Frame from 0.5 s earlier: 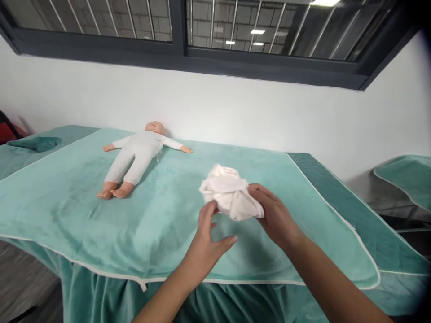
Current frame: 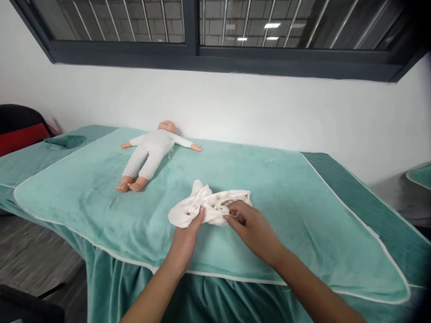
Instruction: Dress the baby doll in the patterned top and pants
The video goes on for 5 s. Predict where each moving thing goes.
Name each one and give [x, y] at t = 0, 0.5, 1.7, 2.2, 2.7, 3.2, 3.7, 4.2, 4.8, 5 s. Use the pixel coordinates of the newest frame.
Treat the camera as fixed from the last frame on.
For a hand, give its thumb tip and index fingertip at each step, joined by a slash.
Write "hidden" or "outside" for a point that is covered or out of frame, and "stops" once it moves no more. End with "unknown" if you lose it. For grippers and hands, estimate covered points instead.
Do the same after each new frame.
white patterned baby top: [199, 205] [195, 203] [211, 201] [213, 199] [209, 203] [159, 222] [186, 215] [208, 202] [222, 164] [235, 167]
white patterned baby pants: [230, 202] [225, 215] hidden [268, 239] [316, 213] [310, 218] stops
left hand: [206, 207]/[203, 194] [197, 203]/[199, 185] [170, 193]/[166, 187] [210, 222]/[218, 212] [185, 204]/[195, 208] [118, 189]/[95, 197] [184, 177]/[183, 165] [166, 154]/[179, 143] [176, 143]/[181, 132] [179, 145]/[182, 135]
right hand: [226, 218]/[227, 216] [230, 217]/[222, 201] unknown

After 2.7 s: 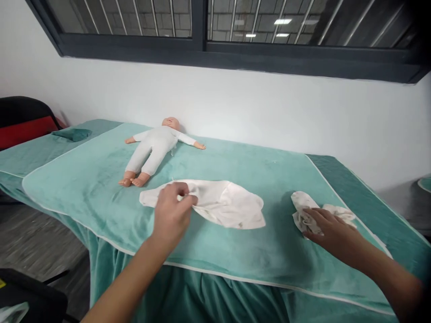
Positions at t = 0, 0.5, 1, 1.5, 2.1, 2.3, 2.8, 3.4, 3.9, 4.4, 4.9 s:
white patterned baby top: [209, 202] [148, 228] [179, 219] [207, 202] [224, 162] [236, 165] [211, 183] [215, 175] [217, 176] [216, 175] [212, 174]
left hand: [185, 202]/[195, 206] [115, 187]/[93, 194] [185, 176]/[184, 163] [167, 151]/[181, 141] [178, 141]/[183, 130] [181, 142]/[184, 132] [197, 161]/[200, 157] [207, 158]/[202, 150] [210, 158]/[203, 152] [213, 172]/[208, 164] [199, 188]/[195, 195]
right hand: [299, 223]/[294, 209] [160, 187]/[143, 154] [193, 204]/[192, 182] [217, 155]/[226, 157] [284, 151]/[280, 142] [299, 154]/[289, 148] [234, 164]/[231, 158] [227, 164]/[233, 154] [228, 162]/[234, 157] [222, 175]/[227, 168] [223, 201]/[225, 199]

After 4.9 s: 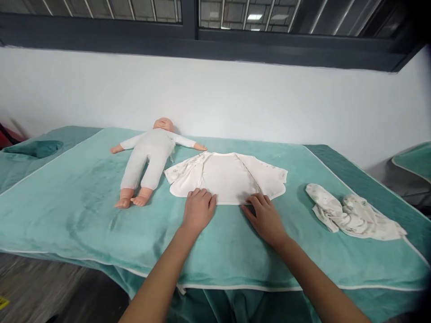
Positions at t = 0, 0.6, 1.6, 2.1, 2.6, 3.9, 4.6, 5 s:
baby doll: [153, 145] [153, 145] [153, 145] [149, 151] [147, 148] [231, 174] [233, 171] [233, 170]
white patterned baby top: [227, 178] [225, 180] [233, 190] [233, 190] [233, 190] [233, 190] [205, 189] [204, 191]
left hand: [215, 195]/[211, 204] [211, 191]/[207, 202] [140, 179]/[134, 170] [141, 155]/[144, 154] [154, 153]/[162, 147] unknown
right hand: [244, 207]/[245, 203] [283, 168]/[285, 166] [206, 159]/[208, 151] [160, 131]/[170, 133] unknown

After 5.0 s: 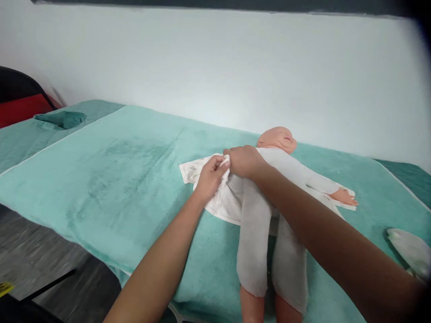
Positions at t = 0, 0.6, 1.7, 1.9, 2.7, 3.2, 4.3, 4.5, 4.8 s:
baby doll: [275, 184] [273, 181] [269, 180] [270, 180] [262, 183] [261, 183] [264, 180] stops
white patterned baby top: [222, 193] [228, 192] [221, 171] [221, 171] [220, 173] [219, 174] [221, 173] [231, 175] [237, 180]
left hand: [228, 161]/[226, 164] [234, 168]/[232, 171] [271, 155]/[272, 159] [273, 175]/[276, 180] [187, 171]/[190, 160] [179, 164]/[177, 161] [168, 159]/[170, 157] stops
right hand: [226, 164]/[229, 161] [310, 167]/[308, 164] [288, 171]/[286, 163] [287, 172]/[286, 164] [288, 173]/[286, 165] [288, 173]/[286, 165] [230, 194]/[225, 196] [250, 198]/[244, 199] [275, 209]/[273, 211]

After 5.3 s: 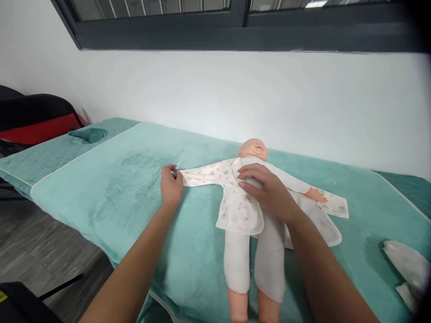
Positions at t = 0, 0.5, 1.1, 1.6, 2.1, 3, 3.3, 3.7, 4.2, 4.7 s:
white patterned baby top: [238, 196] [236, 195] [238, 193] [238, 193] [235, 180] [234, 193] [236, 192] [237, 192] [230, 203] [299, 213]
left hand: [178, 174]/[176, 167] [177, 177]/[177, 168] [178, 174]/[177, 168] [178, 174]/[178, 168] [175, 175]/[176, 168] [175, 175]/[176, 169] [175, 174]/[177, 169] [188, 173]/[190, 166] [281, 176]/[275, 161] [303, 179]/[305, 172]
right hand: [242, 182]/[238, 180] [247, 171]/[233, 169] [258, 171]/[249, 165] [258, 164]/[253, 158] [222, 223]/[221, 215] [273, 190]/[267, 193] [331, 188]/[325, 183] [329, 196]/[327, 187] [332, 187]/[334, 177] [343, 180]/[344, 170]

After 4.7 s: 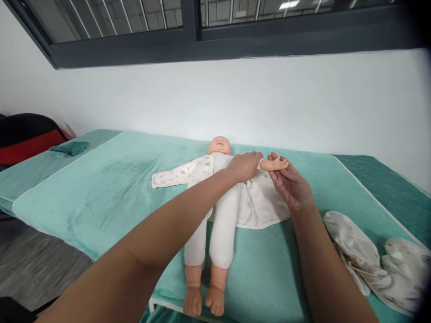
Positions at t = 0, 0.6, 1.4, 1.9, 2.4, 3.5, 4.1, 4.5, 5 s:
white patterned baby top: [253, 199] [254, 195] [253, 196] [246, 189] [227, 175] [212, 186] [211, 189] [209, 189] [219, 187]
left hand: [257, 170]/[259, 164] [249, 167]/[255, 166] [254, 174]/[253, 170] [249, 161]/[254, 163] [215, 151]/[218, 152] [184, 219]/[184, 209] [177, 217]/[181, 212] [171, 209]/[177, 206] [160, 182]/[163, 171]
right hand: [281, 167]/[282, 159] [283, 166]/[288, 173] [259, 183]/[261, 182] [244, 194]/[243, 178] [227, 203]/[221, 200] [242, 217]/[244, 209] [244, 224]/[251, 229] [249, 224]/[253, 215] [275, 183]/[284, 177]

